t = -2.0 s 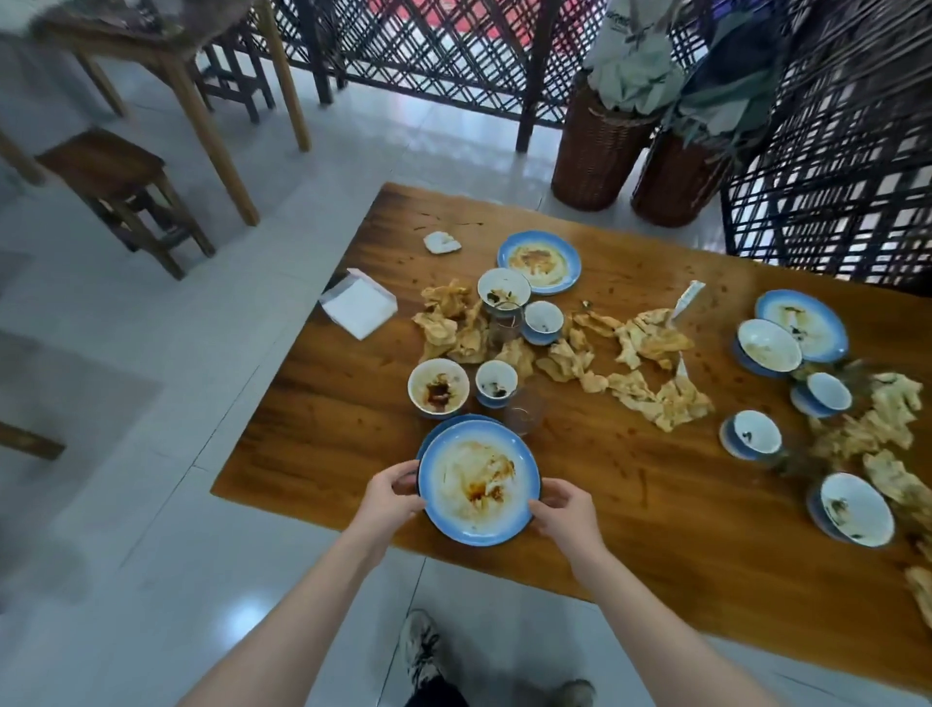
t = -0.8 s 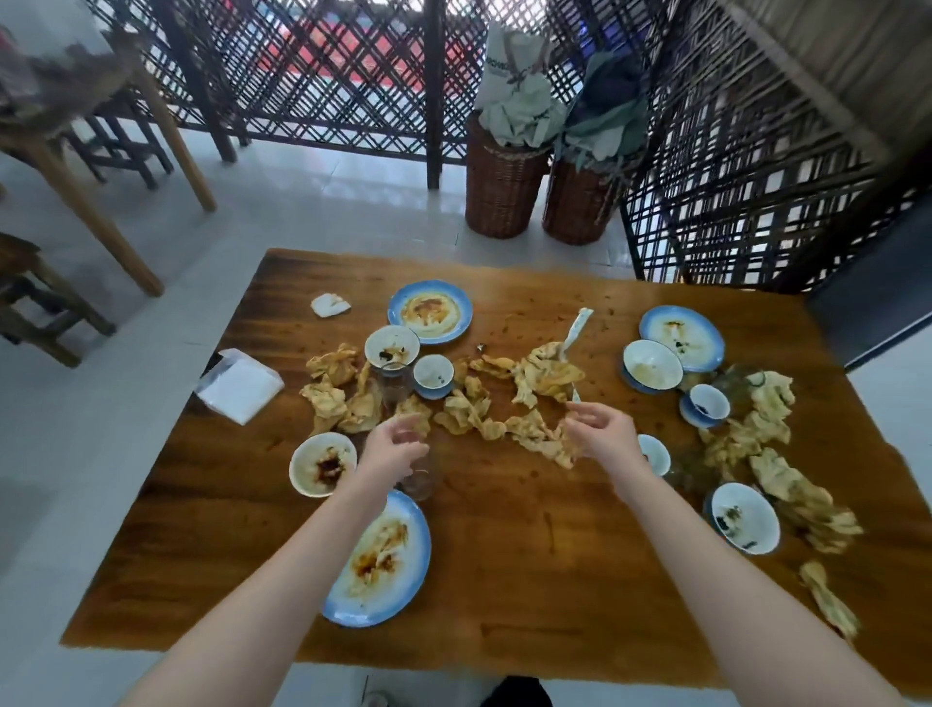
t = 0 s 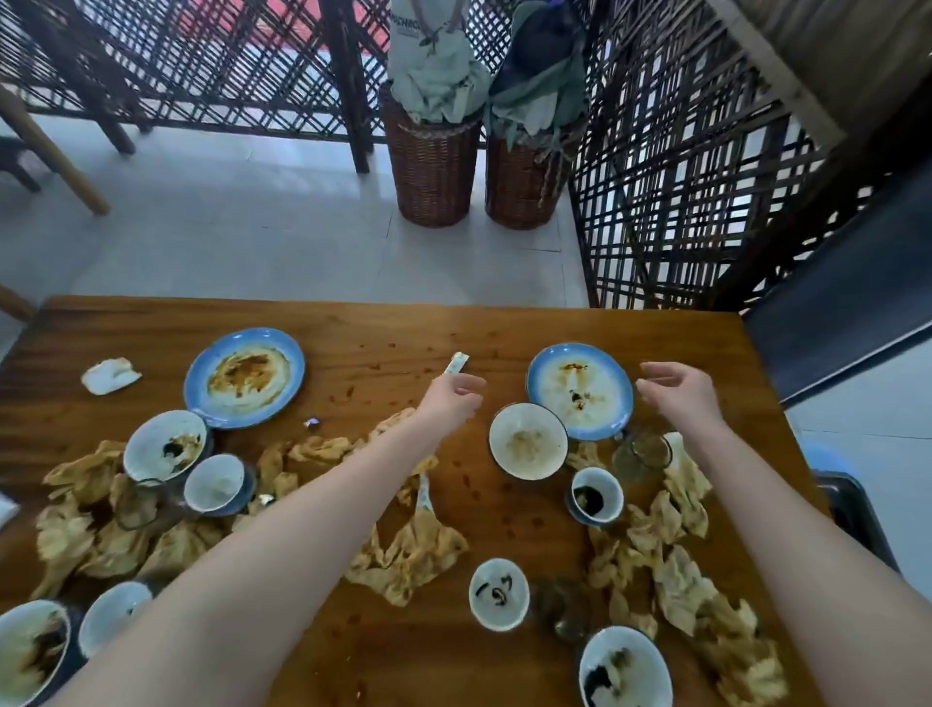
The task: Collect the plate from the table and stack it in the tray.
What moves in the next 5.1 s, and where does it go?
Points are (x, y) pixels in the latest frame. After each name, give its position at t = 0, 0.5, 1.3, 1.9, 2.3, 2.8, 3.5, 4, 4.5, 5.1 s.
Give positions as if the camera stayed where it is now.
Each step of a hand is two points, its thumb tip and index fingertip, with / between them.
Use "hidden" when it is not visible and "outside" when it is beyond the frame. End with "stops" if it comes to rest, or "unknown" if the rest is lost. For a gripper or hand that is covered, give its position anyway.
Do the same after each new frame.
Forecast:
blue-rimmed plate with dark specks: (580, 391) (577, 393) (577, 354) (438, 372) (260, 387) (223, 366) (243, 371) (248, 375) (228, 348) (191, 450)
blue-rimmed plate with brown sauce: (245, 378) (245, 378) (245, 378) (245, 378) (245, 378) (245, 378) (245, 378) (243, 426) (223, 409) (187, 532)
left hand: (477, 394)/(484, 381) (525, 371)/(519, 361) (523, 346)/(529, 321) (361, 383)/(359, 344) (172, 408)/(184, 363) (149, 386)/(149, 351) (173, 384)/(173, 353) (184, 396)/(188, 380) (165, 368)/(176, 346) (88, 484)/(118, 443)
right hand: (638, 380)/(639, 366) (625, 390)/(631, 376) (632, 349)/(629, 336) (502, 351)/(500, 337) (329, 367)/(326, 356) (272, 354)/(294, 334) (276, 369)/(307, 346) (286, 372)/(303, 361) (288, 364)/(271, 347) (263, 471)/(285, 438)

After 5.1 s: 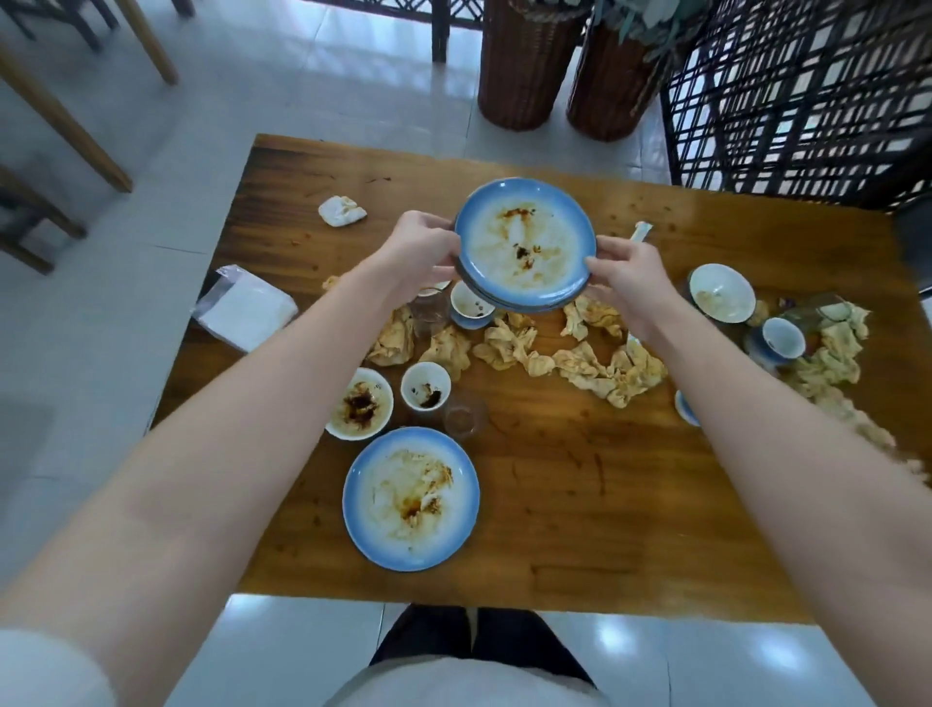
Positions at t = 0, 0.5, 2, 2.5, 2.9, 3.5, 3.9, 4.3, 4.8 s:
blue-rimmed plate with dark specks: (524, 242) (492, 404) (417, 493) (414, 491) (413, 490) (415, 490) (413, 501) (437, 506) (584, 516)
blue-rimmed plate with brown sauce: (521, 306) (503, 493) hidden hidden hidden hidden hidden hidden hidden
left hand: (459, 256)/(455, 235) (418, 442)/(418, 409) (361, 514)/(348, 482) (356, 506)/(343, 477) (347, 508)/(339, 471) (361, 506)/(350, 472) (357, 517)/(345, 478) (384, 515)/(372, 474) (530, 522)/(518, 468)
right hand: (586, 263)/(585, 245) (563, 409)/(564, 377) (477, 505)/(483, 471) (472, 500)/(479, 468) (473, 495)/(485, 458) (465, 500)/(476, 462) (463, 516)/(474, 474) (490, 529)/(504, 486) (642, 556)/(660, 508)

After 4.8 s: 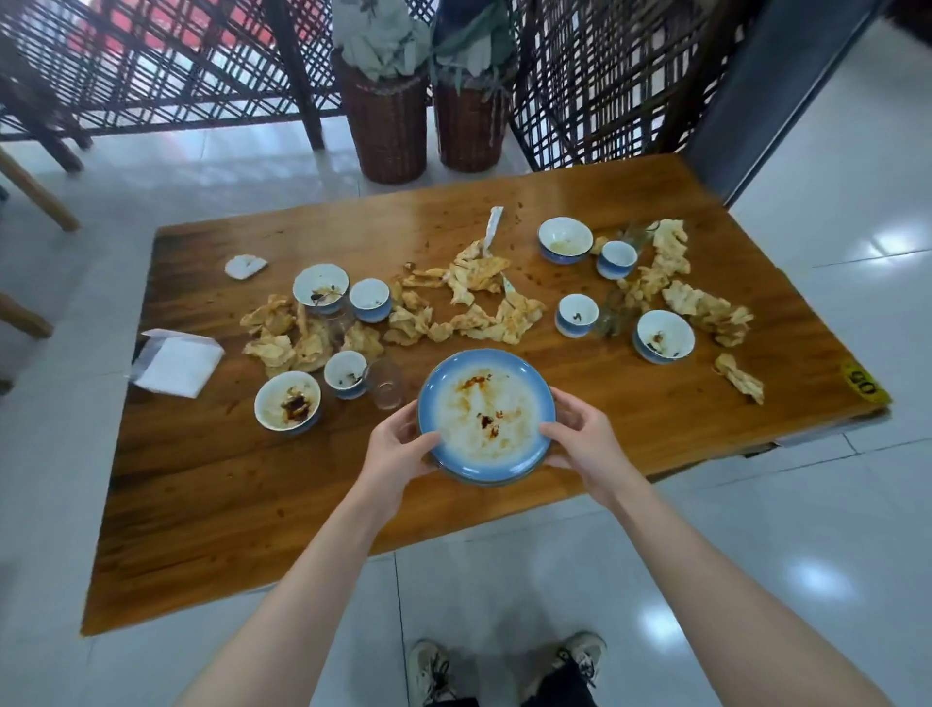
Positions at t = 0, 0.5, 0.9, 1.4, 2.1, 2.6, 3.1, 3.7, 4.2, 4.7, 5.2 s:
blue-rimmed plate with dark specks: (486, 414) (704, 409) (866, 421) outside (921, 286) (876, 287) (796, 339) (760, 357) (760, 357) (785, 337) (786, 340)
left hand: (443, 430)/(427, 399) (672, 411)/(660, 384) (828, 412)/(820, 386) (917, 338)/(903, 319) (891, 277)/(883, 260) (859, 288)/(841, 270) (780, 346)/(757, 333) (751, 360)/(724, 350) (754, 363)/(723, 352) (788, 345)/(754, 333) (838, 307)/(807, 293)
right hand: (536, 426)/(542, 388) (770, 432)/(772, 396) outside outside outside (931, 287)/(917, 274) (838, 334)/(830, 317) (797, 352)/(786, 339) (800, 350)/(788, 339) (832, 335)/(819, 322) (887, 288)/(871, 271)

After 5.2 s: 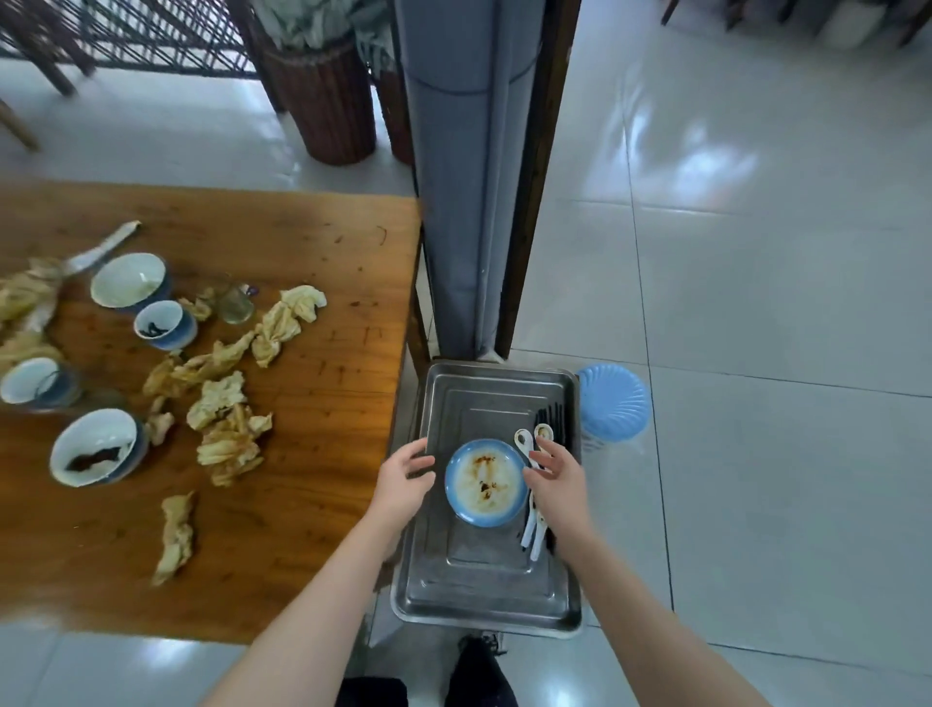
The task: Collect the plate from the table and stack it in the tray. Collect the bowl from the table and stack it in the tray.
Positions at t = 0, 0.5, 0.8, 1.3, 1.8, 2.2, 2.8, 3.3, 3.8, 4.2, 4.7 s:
bowl with black sauce streak: (98, 448) (98, 448) (98, 448) (98, 448) (98, 448) (103, 446) (124, 387) (96, 285) (119, 269) (134, 278) (131, 277)
bowl with pale residue: (130, 281) (130, 281) (130, 281) (130, 281) (130, 281) (130, 281) (130, 281) (130, 281) (130, 281) (130, 281) (118, 304)
left hand: (429, 477)/(422, 441) (282, 490)/(276, 446) (103, 549)/(103, 497) outside outside (46, 510)/(49, 457) (75, 435)/(82, 374) (57, 323)/(65, 274) (89, 296)/(96, 264) (102, 297)/(112, 273) (104, 301)/(114, 268)
right hand: (526, 472)/(534, 438) (428, 475)/(439, 435) (307, 493)/(326, 447) (133, 518)/(167, 468) (135, 479)/(156, 434) (133, 464)/(162, 418) (136, 410)/(173, 371) (90, 308)/(132, 274) (119, 285)/(148, 257) (133, 288)/(172, 267) (118, 302)/(167, 269)

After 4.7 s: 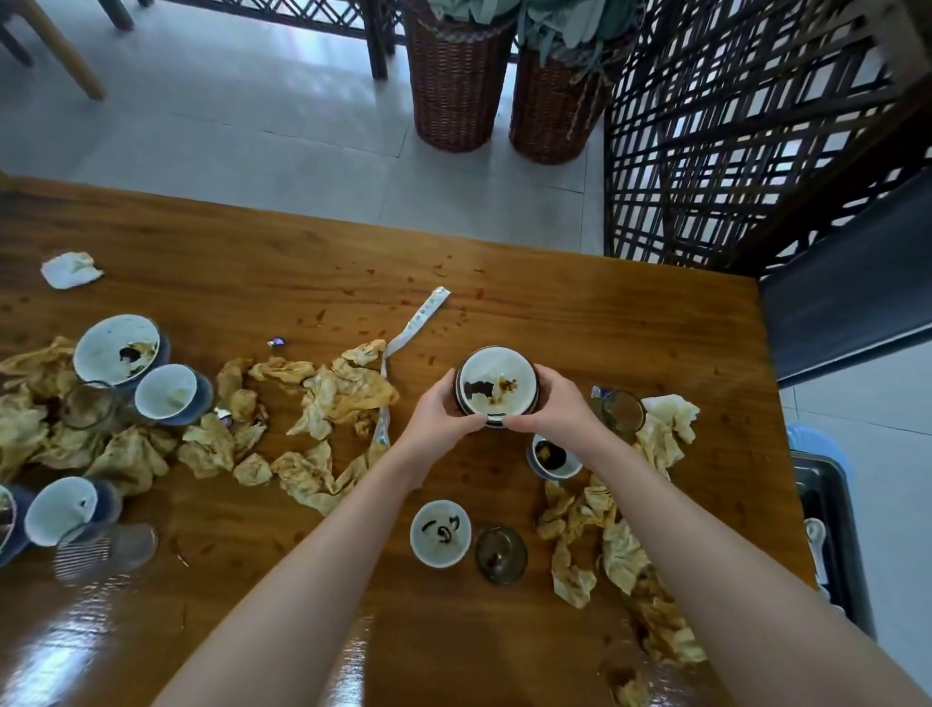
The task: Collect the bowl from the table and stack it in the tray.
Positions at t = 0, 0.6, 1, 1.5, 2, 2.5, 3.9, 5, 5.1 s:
bowl with black sauce streak: (497, 383) (543, 379) (660, 455) (836, 630) outside outside (794, 503) (752, 500) (751, 501)
bowl with pale residue: (495, 421) (536, 427) (647, 512) (824, 701) outside outside (802, 536) (758, 525) (757, 526)
left hand: (486, 421)/(468, 367) (521, 426)/(494, 350) (621, 502)/(616, 409) (799, 690)/(792, 571) outside outside (792, 519)/(768, 486) (763, 517)/(722, 483) (777, 522)/(743, 484)
right hand: (500, 421)/(522, 368) (538, 435)/(585, 365) (643, 521)/(711, 448) outside/(907, 643) outside outside (830, 546)/(828, 496) (805, 537)/(791, 491) (829, 536)/(814, 493)

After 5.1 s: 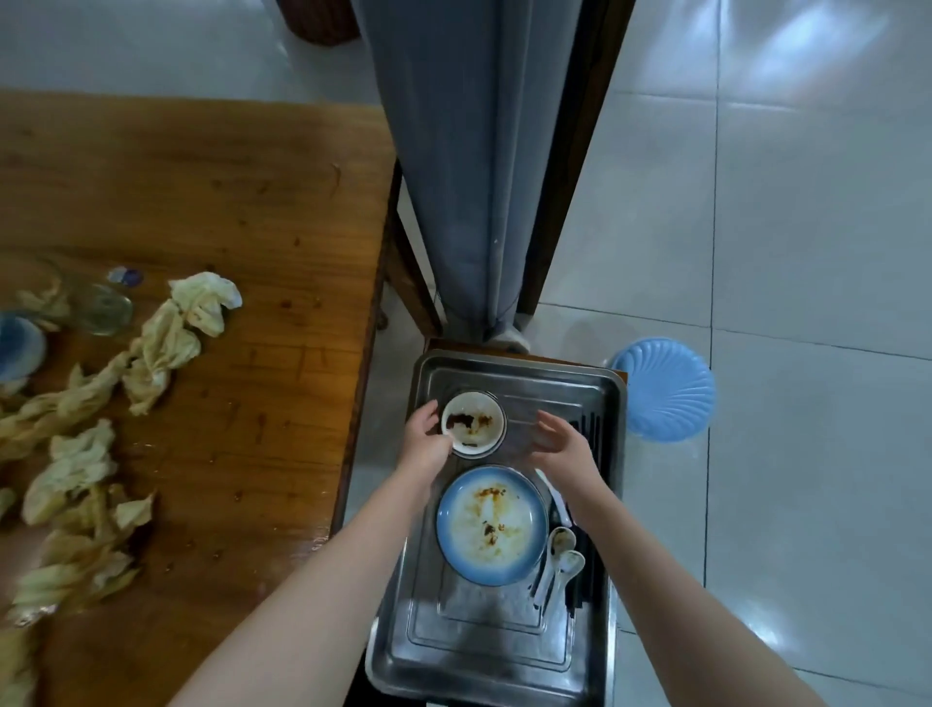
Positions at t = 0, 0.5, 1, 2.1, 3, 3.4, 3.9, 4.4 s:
left hand: (448, 447)/(435, 403) (380, 495)/(377, 432) (54, 627)/(47, 549) outside outside outside outside outside
right hand: (523, 465)/(536, 413) (506, 467)/(516, 418) (228, 577)/(235, 515) outside outside outside outside outside

